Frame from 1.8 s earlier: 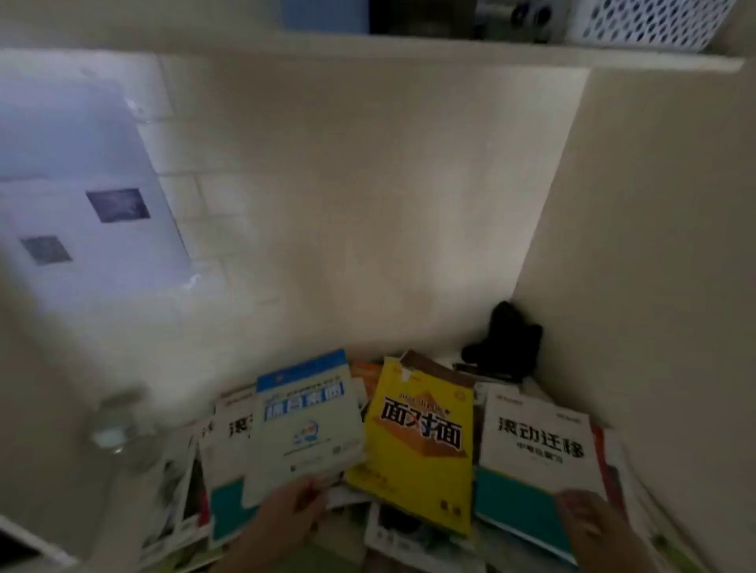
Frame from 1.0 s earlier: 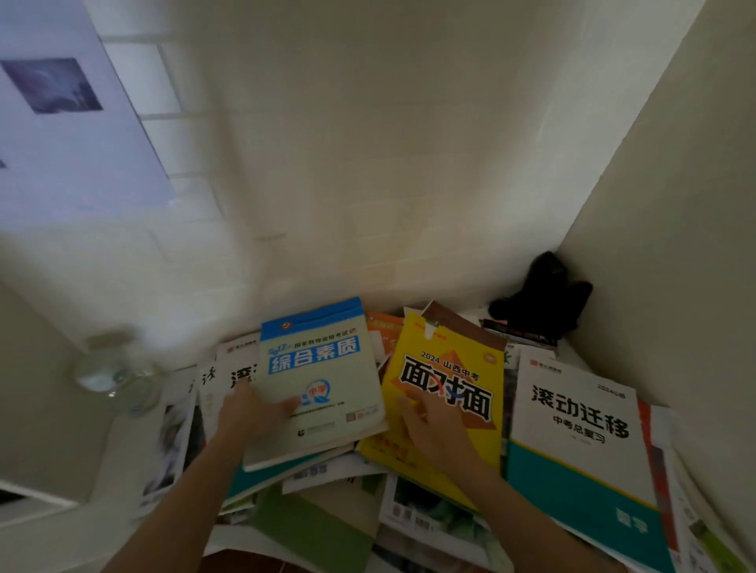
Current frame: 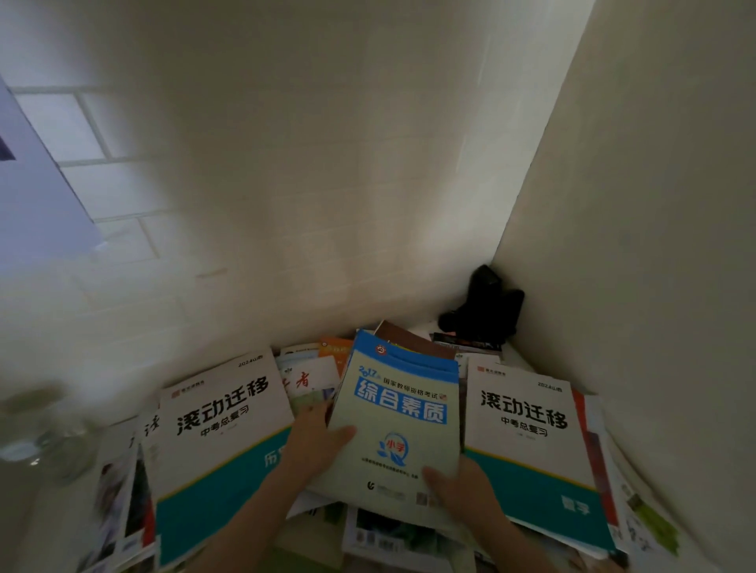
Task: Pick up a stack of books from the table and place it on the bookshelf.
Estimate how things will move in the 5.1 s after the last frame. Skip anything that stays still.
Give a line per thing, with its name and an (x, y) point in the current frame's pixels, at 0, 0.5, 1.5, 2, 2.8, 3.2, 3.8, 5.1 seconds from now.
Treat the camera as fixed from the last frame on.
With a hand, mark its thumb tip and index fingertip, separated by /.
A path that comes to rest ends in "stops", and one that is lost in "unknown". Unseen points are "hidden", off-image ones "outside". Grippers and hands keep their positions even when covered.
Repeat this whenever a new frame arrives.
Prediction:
stack of textbooks with blue and pale green cover: (392, 428) (398, 424) (389, 421) hidden hidden hidden hidden (417, 371)
white and teal math workbook: (532, 449) (532, 449) (569, 458) (406, 420) (405, 421) (412, 423) hidden hidden
white and teal history workbook: (222, 447) (222, 447) (222, 447) (222, 447) (236, 435) (282, 362) (418, 426) (406, 467)
left hand: (356, 425)/(342, 412) (361, 418)/(344, 404) (525, 462)/(517, 463) (296, 409)/(283, 396) (203, 481)/(160, 481) (228, 405)/(198, 388) (338, 404)/(337, 413) (352, 368)/(350, 363)
right hand: (425, 466)/(430, 455) (428, 455)/(441, 449) (626, 502)/(618, 489) (456, 458)/(462, 452) (443, 468)/(451, 458) (448, 464)/(443, 461) (453, 466)/(458, 446) (483, 418)/(449, 417)

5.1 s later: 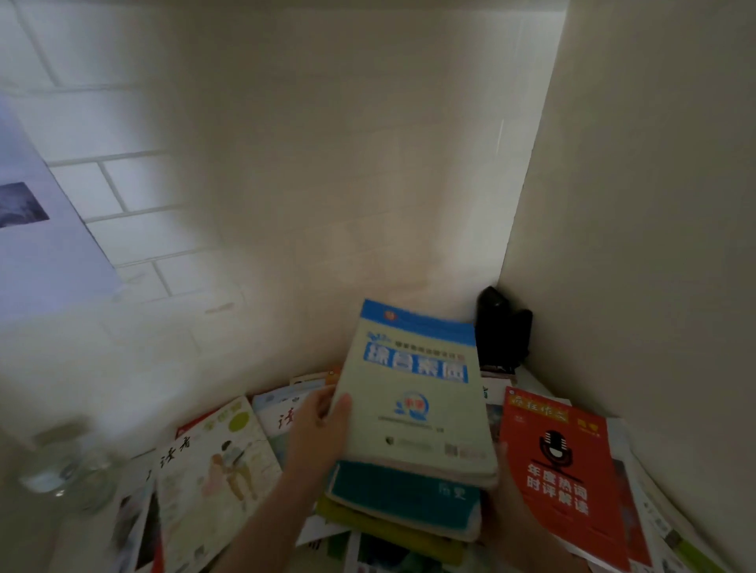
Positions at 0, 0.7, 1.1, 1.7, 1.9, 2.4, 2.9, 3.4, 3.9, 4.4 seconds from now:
stack of textbooks with blue and pale green cover: (416, 396) (411, 437) (422, 378) (415, 365) (381, 366) hidden hidden hidden hidden hidden
left hand: (345, 393)/(345, 388) (382, 436)/(370, 441) (376, 417)/(354, 391) (384, 395)/(357, 367) (348, 394)/(320, 365) outside unknown
right hand: (485, 443)/(451, 443) (438, 447)/(437, 460) (441, 429)/(455, 399) (433, 402)/(451, 378) (409, 398)/(423, 367) outside unknown

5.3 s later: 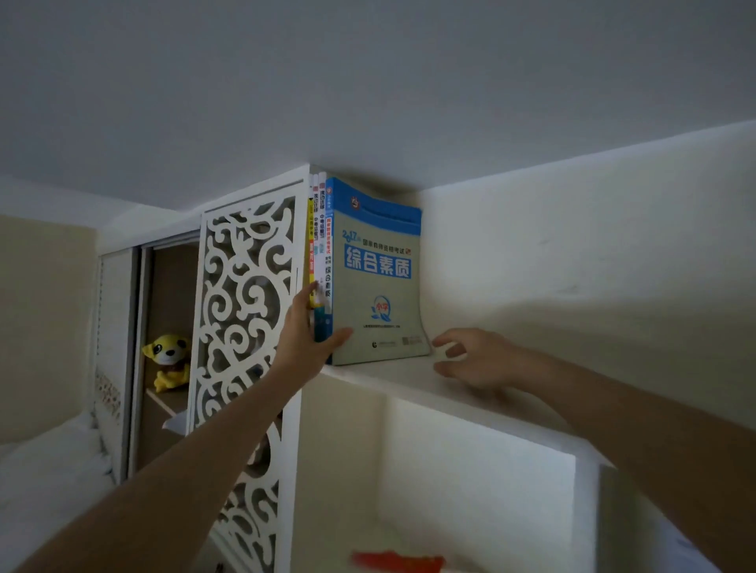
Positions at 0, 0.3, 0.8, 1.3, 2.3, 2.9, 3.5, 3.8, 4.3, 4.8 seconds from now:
stack of textbooks with blue and pale green cover: (369, 274) (412, 307) stops
left hand: (347, 329)/(315, 284) (504, 560)/(504, 552) unknown
right hand: (433, 366)/(430, 343) (717, 561)/(677, 548) unknown

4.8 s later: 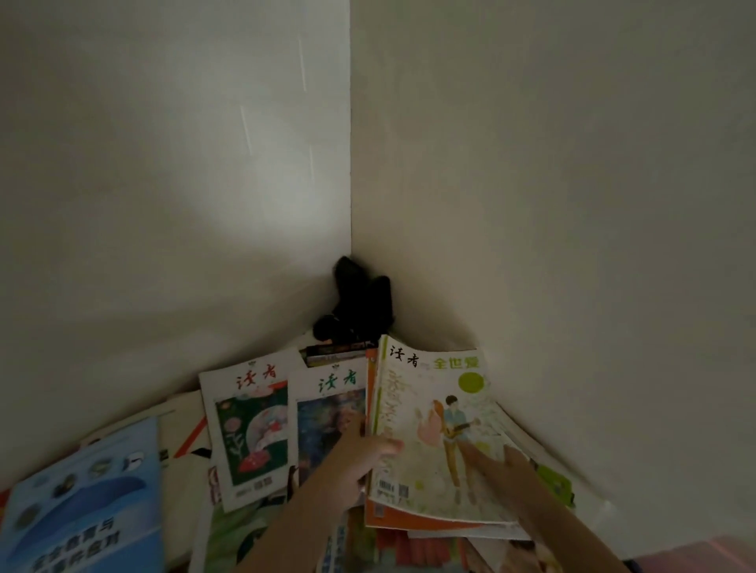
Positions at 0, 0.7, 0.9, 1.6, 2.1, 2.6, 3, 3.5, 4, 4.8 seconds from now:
stack of magazines with illustrated couple cover: (437, 431) (352, 412) (359, 417) (402, 482) (376, 426) (346, 428) (144, 389) hidden hidden hidden
left hand: (408, 452)/(384, 418) (334, 434)/(309, 424) (342, 444)/(315, 427) (363, 519)/(335, 435) (341, 469)/(326, 425) (338, 468)/(301, 417) (166, 436)/(73, 371) unknown
right hand: (458, 440)/(461, 448) (382, 410)/(385, 421) (387, 415)/(391, 423) (419, 509)/(430, 476) (393, 459)/(412, 413) (379, 467)/(406, 404) (276, 430)/(306, 341) unknown

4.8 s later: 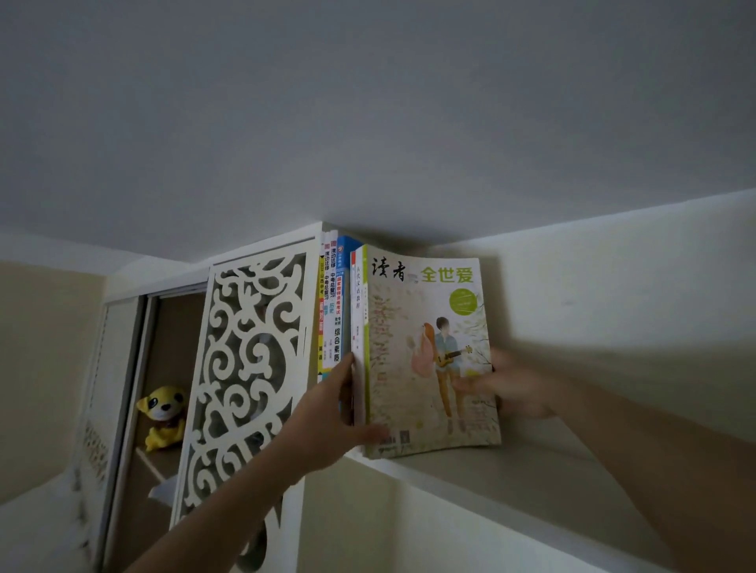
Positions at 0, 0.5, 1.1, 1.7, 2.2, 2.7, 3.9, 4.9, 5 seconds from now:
stack of magazines with illustrated couple cover: (425, 351) (426, 349) (415, 349) (563, 548) hidden hidden hidden hidden hidden
left hand: (384, 434)/(364, 366) (394, 433)/(368, 363) (372, 437)/(375, 396) outside unknown
right hand: (452, 389)/(446, 365) (437, 400)/(466, 355) (392, 441)/(427, 344) outside unknown

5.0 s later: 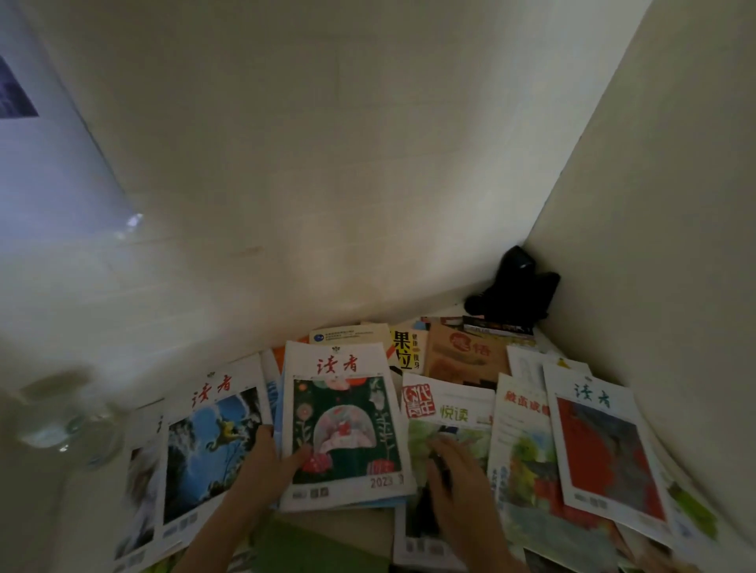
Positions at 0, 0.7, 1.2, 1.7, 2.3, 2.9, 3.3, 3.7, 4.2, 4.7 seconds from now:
stack of books with blue umbrella booklet and green magazine: (343, 423) (358, 404) stops
stack of magazines with red and grey picture cover: (606, 451) (640, 463) (656, 462) (653, 470) (667, 492) (557, 498) (552, 513) (629, 477) (631, 419) (605, 358)
left hand: (313, 446)/(290, 436) (351, 411)/(317, 382) (548, 462)/(495, 432) (526, 464)/(531, 453) (581, 460)/(535, 447) (456, 467)/(428, 431) (444, 498)/(417, 448) (502, 455)/(454, 416) (543, 421)/(526, 399) (516, 356)/(499, 349)
right hand: (433, 455)/(428, 439) (650, 516)/(660, 510) (650, 488)/(667, 491) (655, 509)/(668, 496) (668, 528)/(675, 510) (515, 492)/(535, 464) (499, 482)/(496, 490) (573, 459)/(567, 448) (603, 422)/(605, 412) (589, 359)/(583, 346)

